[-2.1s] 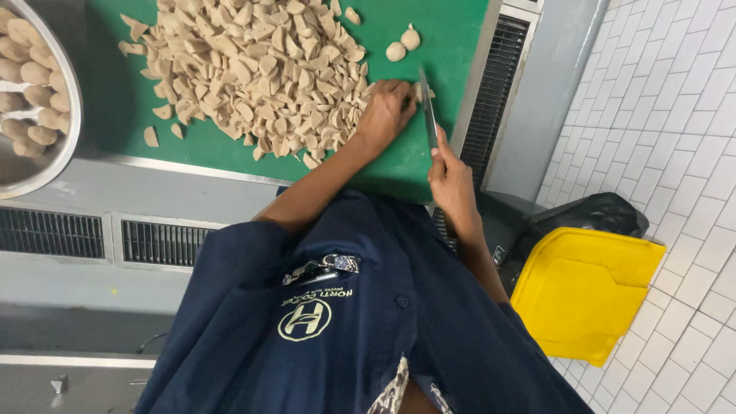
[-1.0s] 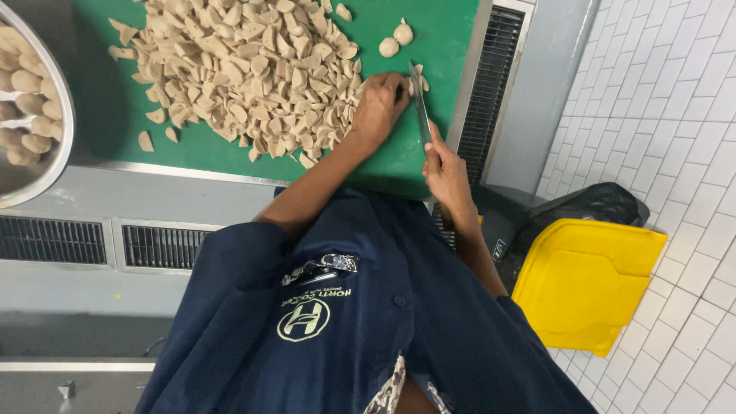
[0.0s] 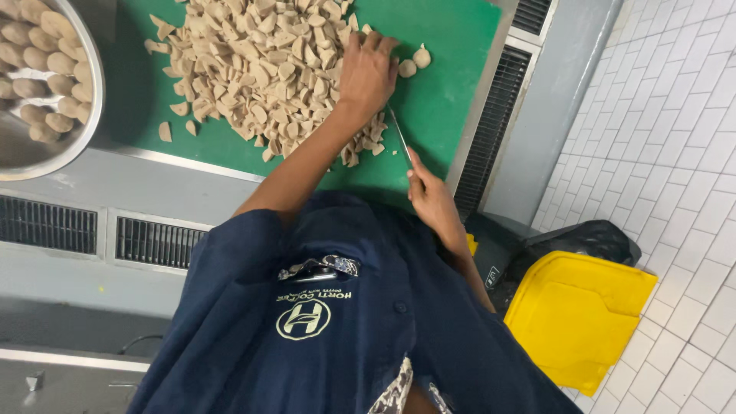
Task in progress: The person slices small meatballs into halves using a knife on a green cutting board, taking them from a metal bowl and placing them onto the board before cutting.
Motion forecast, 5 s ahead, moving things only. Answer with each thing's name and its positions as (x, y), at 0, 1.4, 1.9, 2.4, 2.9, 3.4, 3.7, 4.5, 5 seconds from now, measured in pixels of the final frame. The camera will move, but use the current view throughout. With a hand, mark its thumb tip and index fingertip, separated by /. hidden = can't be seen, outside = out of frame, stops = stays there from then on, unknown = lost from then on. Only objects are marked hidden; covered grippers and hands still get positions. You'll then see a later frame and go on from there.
kitchen knife with wooden handle: (406, 149) (451, 153) (452, 143) (447, 132) (452, 145) (445, 137) (445, 154) (457, 100) (475, 103)
small beige meatball: (407, 69) (440, 117) (439, 115) (434, 117) (439, 111) (440, 106) (456, 99) hidden hidden
small beige meatball with pointed tip: (422, 58) (422, 58) (422, 58) (422, 58) (422, 58) (422, 58) (422, 58) (422, 58) (429, 16)
left hand: (393, 61)/(394, 44) (436, 125)/(440, 114) (434, 123)/(435, 113) (436, 122)/(434, 111) (434, 121)/(436, 109) (437, 116)/(435, 108) (452, 129)/(464, 109) (405, 26)/(396, 5) (423, 26)/outside
right hand: (410, 174)/(410, 146) (450, 182)/(456, 156) (454, 167)/(458, 142) (448, 150)/(452, 123) (453, 168)/(458, 146) (446, 162)/(450, 137) (439, 167)/(440, 143) (458, 128)/(458, 96) (484, 126)/(480, 101)

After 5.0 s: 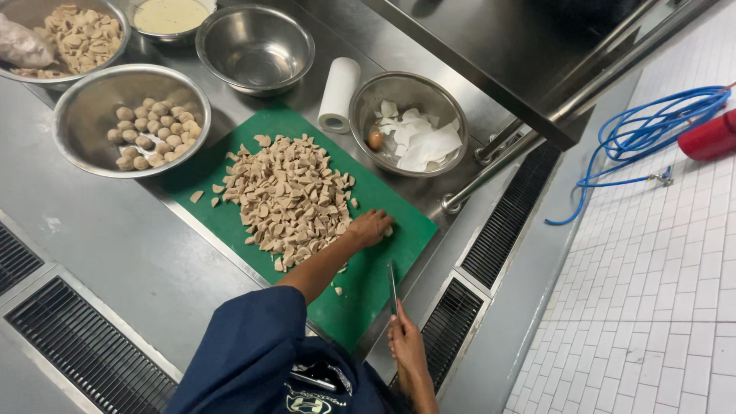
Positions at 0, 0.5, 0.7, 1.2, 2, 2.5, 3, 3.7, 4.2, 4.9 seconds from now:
kitchen knife with wooden handle: (393, 298) (392, 294) (391, 289) (380, 284) (380, 273) (378, 276) (380, 271) (378, 265) stops
small beige meatball with pointed tip: (389, 230) (379, 242) (375, 255) (375, 247) (374, 235) stops
left hand: (383, 233)/(388, 218) (375, 247)/(375, 233) (372, 261)/(372, 255) (367, 262)/(369, 257) (367, 254)/(366, 249) (367, 253)/(367, 247) (367, 253)/(366, 247) (368, 251)/(365, 245) (367, 249)/(365, 242) (366, 244)/(363, 239)
right hand: (393, 317)/(397, 299) (391, 313)/(395, 296) (387, 305)/(393, 288) (380, 299)/(384, 284) (382, 286)/(385, 271) (379, 293)/(381, 279) (380, 285)/(383, 271) (379, 278)/(382, 263) (379, 285)/(381, 270) (374, 279)/(377, 265)

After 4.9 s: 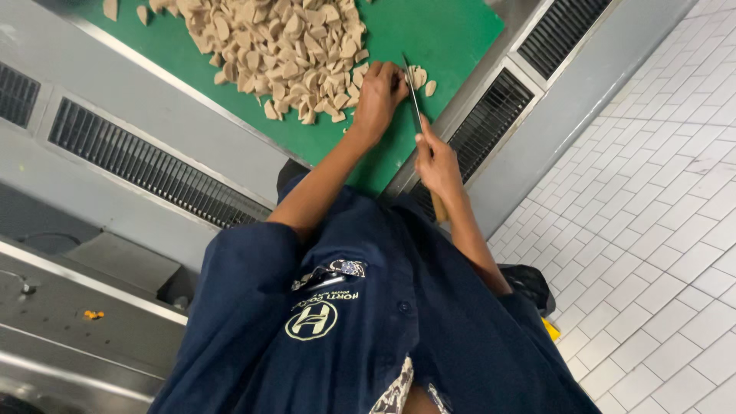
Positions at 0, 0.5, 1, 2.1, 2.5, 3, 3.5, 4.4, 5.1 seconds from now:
kitchen knife with wooden handle: (417, 116) (428, 113) (412, 99) (437, 101) (438, 138) (455, 184) (455, 125) (448, 60) (446, 164)
small beige meatball with pointed tip: (411, 77) (428, 61) hidden hidden hidden hidden hidden hidden hidden
small beige meatball: hidden hidden hidden hidden hidden hidden outside outside (231, 86)
left hand: (403, 79)/(398, 72) (425, 77)/(423, 61) (400, 57)/(394, 16) outside outside outside outside outside (233, 79)/(242, 80)
right hand: (420, 132)/(422, 108) (423, 133)/(432, 111) (417, 128)/(420, 101) (428, 149)/(437, 129) (428, 161)/(442, 139) (438, 200)/(453, 190) (444, 139)/(454, 122) (433, 101)/(452, 69) (435, 187)/(452, 168)

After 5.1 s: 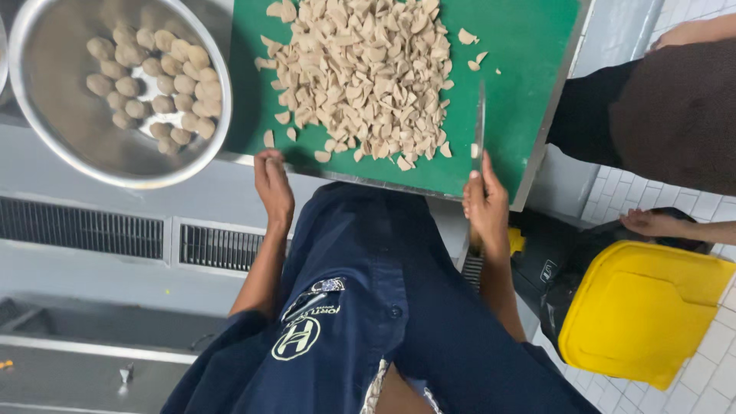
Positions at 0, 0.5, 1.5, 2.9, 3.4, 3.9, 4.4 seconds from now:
kitchen knife with wooden handle: (478, 144) (456, 122) (414, 75) (456, 115) (449, 114) (450, 96) (438, 108)
small beige meatball: (274, 162) (282, 171) (386, 92) (427, 75) (429, 77) (418, 73) (417, 74)
left hand: (272, 156)/(280, 154) (288, 168)/(283, 155) (399, 77)/(397, 77) (430, 87)/(421, 69) (424, 87)/(420, 75) (421, 87)/(412, 66) (418, 89)/(416, 73)
right hand: (475, 170)/(487, 144) (452, 149)/(460, 122) (422, 90)/(417, 68) (464, 135)/(467, 113) (459, 137)/(459, 114) (455, 120)/(456, 97) (447, 137)/(442, 105)

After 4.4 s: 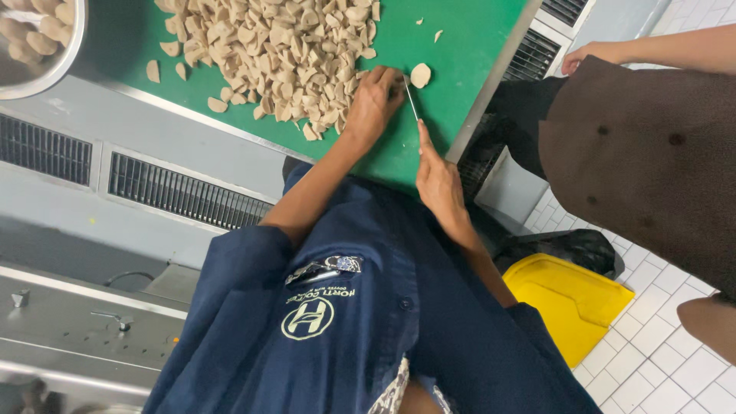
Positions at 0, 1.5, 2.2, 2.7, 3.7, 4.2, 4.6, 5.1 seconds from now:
kitchen knife with wooden handle: (417, 122) (416, 116) (411, 107) (406, 110) (411, 123) (430, 156) (432, 151) (426, 152)
small beige meatball: (401, 80) (399, 78) (397, 76) (395, 73) (396, 72) (381, 66) (351, 29) (284, 12)
left hand: (399, 96)/(400, 80) (396, 85)/(394, 75) (392, 83)/(388, 73) (392, 85)/(387, 76) (386, 74)/(382, 67) (387, 81)/(392, 69) (332, 14)/(356, 6) (291, 7)/outside
right hand: (422, 153)/(423, 120) (423, 146)/(422, 113) (419, 135)/(417, 101) (412, 139)/(410, 106) (417, 147)/(415, 117) (438, 182)/(435, 157) (437, 174)/(437, 150) (431, 171)/(430, 146)

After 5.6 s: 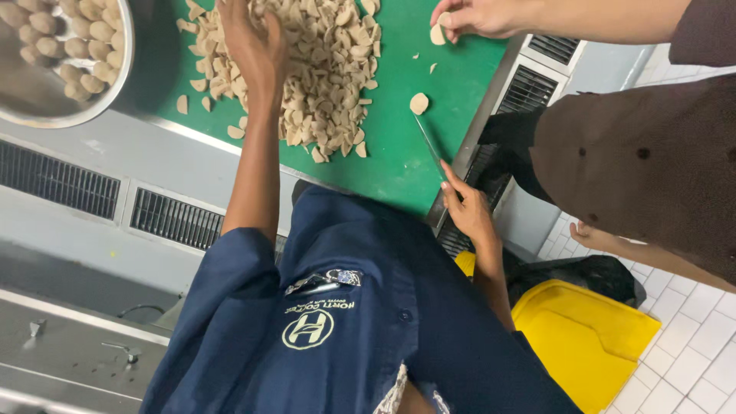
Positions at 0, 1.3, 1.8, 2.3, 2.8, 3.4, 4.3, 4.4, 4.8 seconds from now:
kitchen knife with wooden handle: (440, 166) (457, 154) (448, 147) (436, 140) (433, 128) (432, 121) (432, 135) (428, 127) (430, 128)
beige meatball half: (419, 103) (436, 100) (419, 88) stops
left hand: (263, 9)/outside (421, 117)/(434, 90) (413, 90)/(413, 80) (412, 106)/(417, 91) (412, 107)/(416, 93) (411, 105)/(410, 94) stops
right hand: (443, 183)/(445, 160) (456, 182)/(461, 157) (449, 165)/(454, 141) (442, 162)/(442, 135) (439, 149)/(438, 123) (436, 143)/(436, 117) (436, 154)/(437, 128) (434, 147)/(434, 121) (434, 146)/(436, 120)

